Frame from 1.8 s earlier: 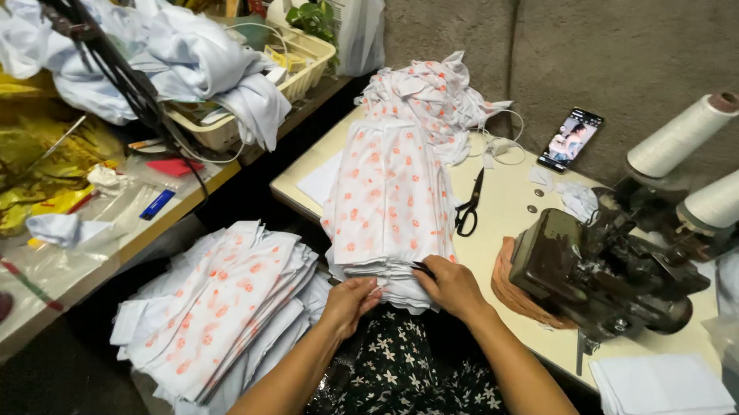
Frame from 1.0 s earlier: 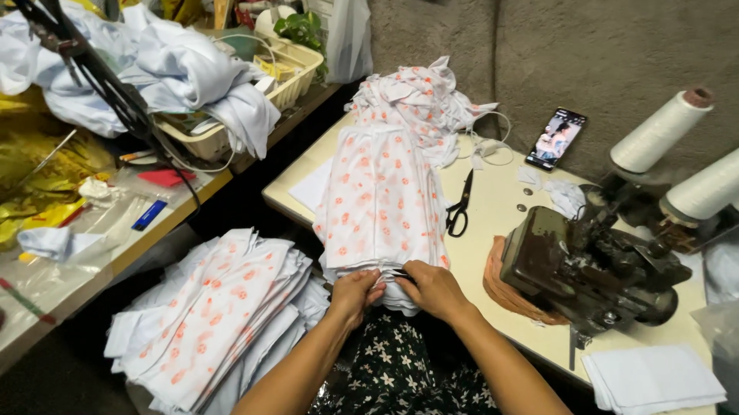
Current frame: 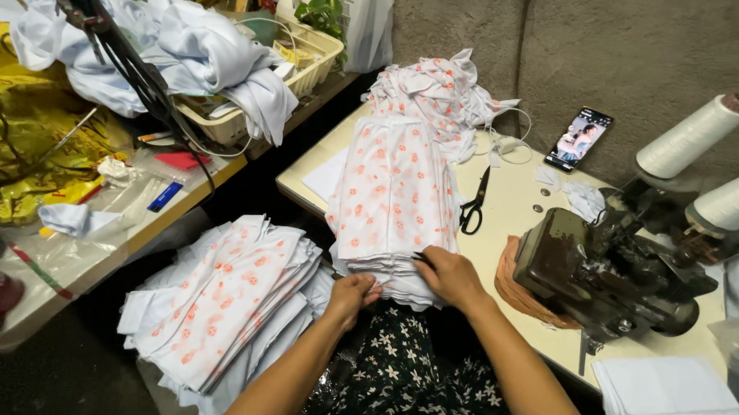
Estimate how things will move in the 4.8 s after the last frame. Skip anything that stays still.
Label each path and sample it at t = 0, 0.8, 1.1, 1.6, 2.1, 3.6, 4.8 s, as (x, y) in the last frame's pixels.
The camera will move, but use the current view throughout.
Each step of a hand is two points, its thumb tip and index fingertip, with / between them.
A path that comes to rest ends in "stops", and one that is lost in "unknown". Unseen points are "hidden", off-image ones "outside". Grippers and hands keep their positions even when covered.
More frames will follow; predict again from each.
small black thread snips: (425, 259) (395, 277) (399, 272) (406, 263) (398, 265) (482, 256) (479, 248)
left hand: (371, 277)/(373, 279) (389, 280)/(390, 283) (387, 272)/(387, 274) (395, 260)/(394, 263) (391, 264)/(391, 266) (465, 290)/(473, 290) (564, 360)/(585, 379)
right hand: (415, 265)/(422, 260) (395, 285)/(398, 282) (405, 280)/(409, 278) (407, 271)/(412, 269) (398, 270)/(403, 268) (469, 281)/(479, 255) (609, 404)/(596, 398)

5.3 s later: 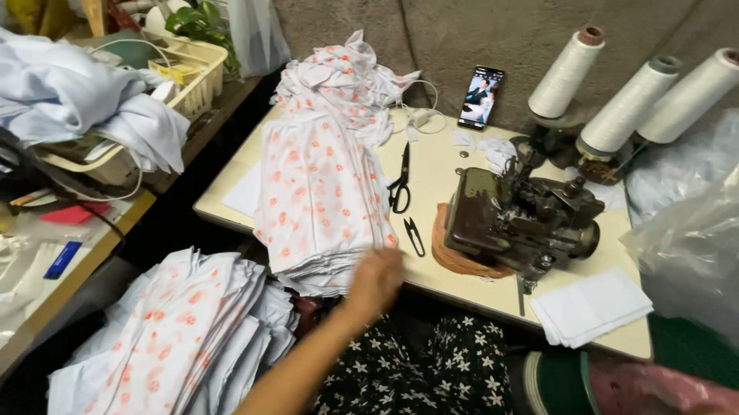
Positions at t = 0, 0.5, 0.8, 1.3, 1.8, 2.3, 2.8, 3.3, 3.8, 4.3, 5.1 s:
left hand: (406, 274)/(411, 266) (362, 239)/(361, 238) (353, 236)/(353, 234) (353, 235)/(353, 236) (358, 247)/(360, 233) (349, 249)/(356, 245) (356, 242)/(356, 242) (363, 250)/(361, 244) (358, 243)/(358, 242) (357, 239)/(358, 239) (361, 246)/(362, 239)

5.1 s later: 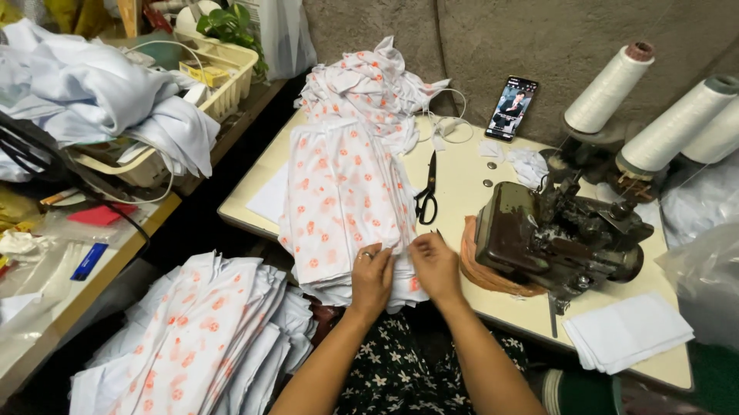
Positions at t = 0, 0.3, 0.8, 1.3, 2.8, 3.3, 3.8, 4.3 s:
left hand: (391, 257)/(392, 250) (382, 258)/(389, 255) (393, 253)/(392, 253) (396, 262)/(392, 258) (397, 266)/(394, 260) (394, 271)/(394, 260) (377, 270)/(377, 243) (298, 265)/(304, 252)
right hand: (412, 249)/(414, 243) (406, 260)/(409, 262) (407, 269)/(409, 269) (406, 252)/(407, 255) (411, 262)/(414, 260) (406, 258)/(409, 241) (409, 257)/(389, 246) (405, 247)/(398, 243)

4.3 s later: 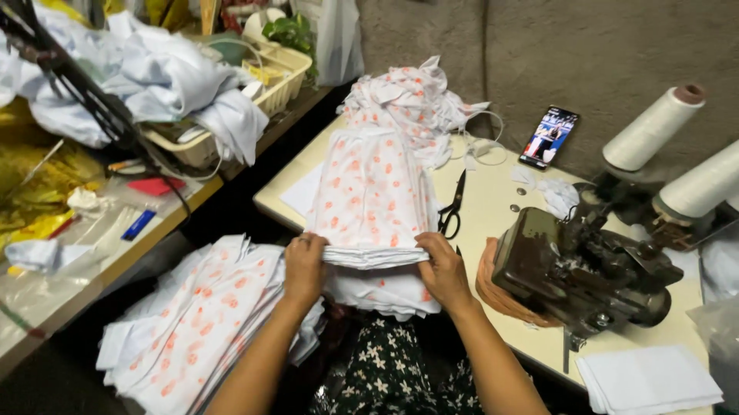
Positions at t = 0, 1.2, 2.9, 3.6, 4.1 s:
stack of white garments with orange print: (372, 196) (384, 208) stops
small white pants with orange print: hidden hidden (451, 75) (473, 313) (513, 391)
left hand: (319, 258)/(326, 246) (426, 171)/(411, 160) (449, 42)/(452, 36) (473, 240)/(475, 241) (515, 370)/(505, 356)
right hand: (422, 255)/(416, 249) (437, 286)/(448, 289) (449, 287)/(442, 291) (541, 308)/(532, 300) (542, 370)/(543, 371)

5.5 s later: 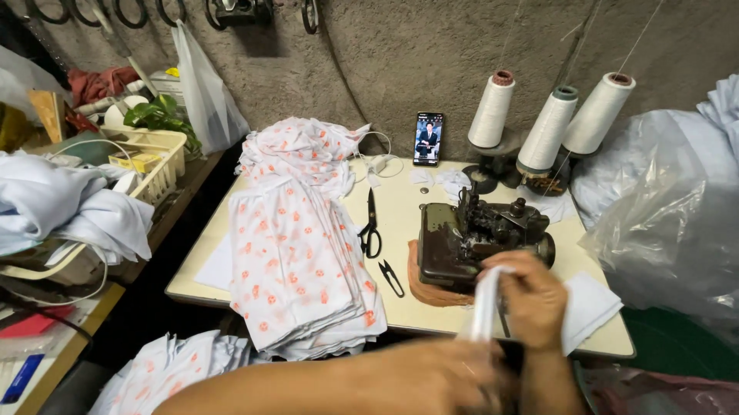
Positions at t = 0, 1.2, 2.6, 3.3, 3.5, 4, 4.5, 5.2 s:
small white pants with orange print: (485, 317) (395, 306) (406, 305) (431, 324) (432, 333) (444, 340) (444, 340) (439, 322)
left hand: (486, 380)/(480, 382) (414, 240)/(413, 235) (376, 235)/(379, 229) (449, 250)/(450, 247) (447, 254)/(445, 260) (455, 279)/(462, 259) (455, 278)/(466, 258) (463, 279)/(467, 258)
right hand: (499, 272)/(494, 270) (409, 326)/(420, 309) (441, 330)/(441, 324) (441, 365)/(443, 366) (442, 378)/(443, 378) (463, 392)/(458, 365) (463, 386)/(465, 357) (458, 347)/(458, 344)

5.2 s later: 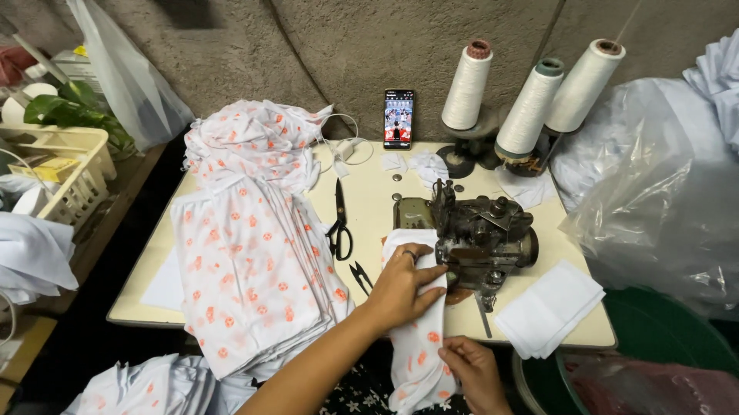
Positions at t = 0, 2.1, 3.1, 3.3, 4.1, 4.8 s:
small white pants with orange print: (418, 332) (418, 279) (428, 300) (427, 309) (430, 302) (411, 290)
right hand: (440, 352)/(439, 349) (439, 344)/(436, 328) (484, 371)/(491, 371) (483, 384)/(485, 376) (485, 403)/(488, 394) (457, 394)/(457, 373)

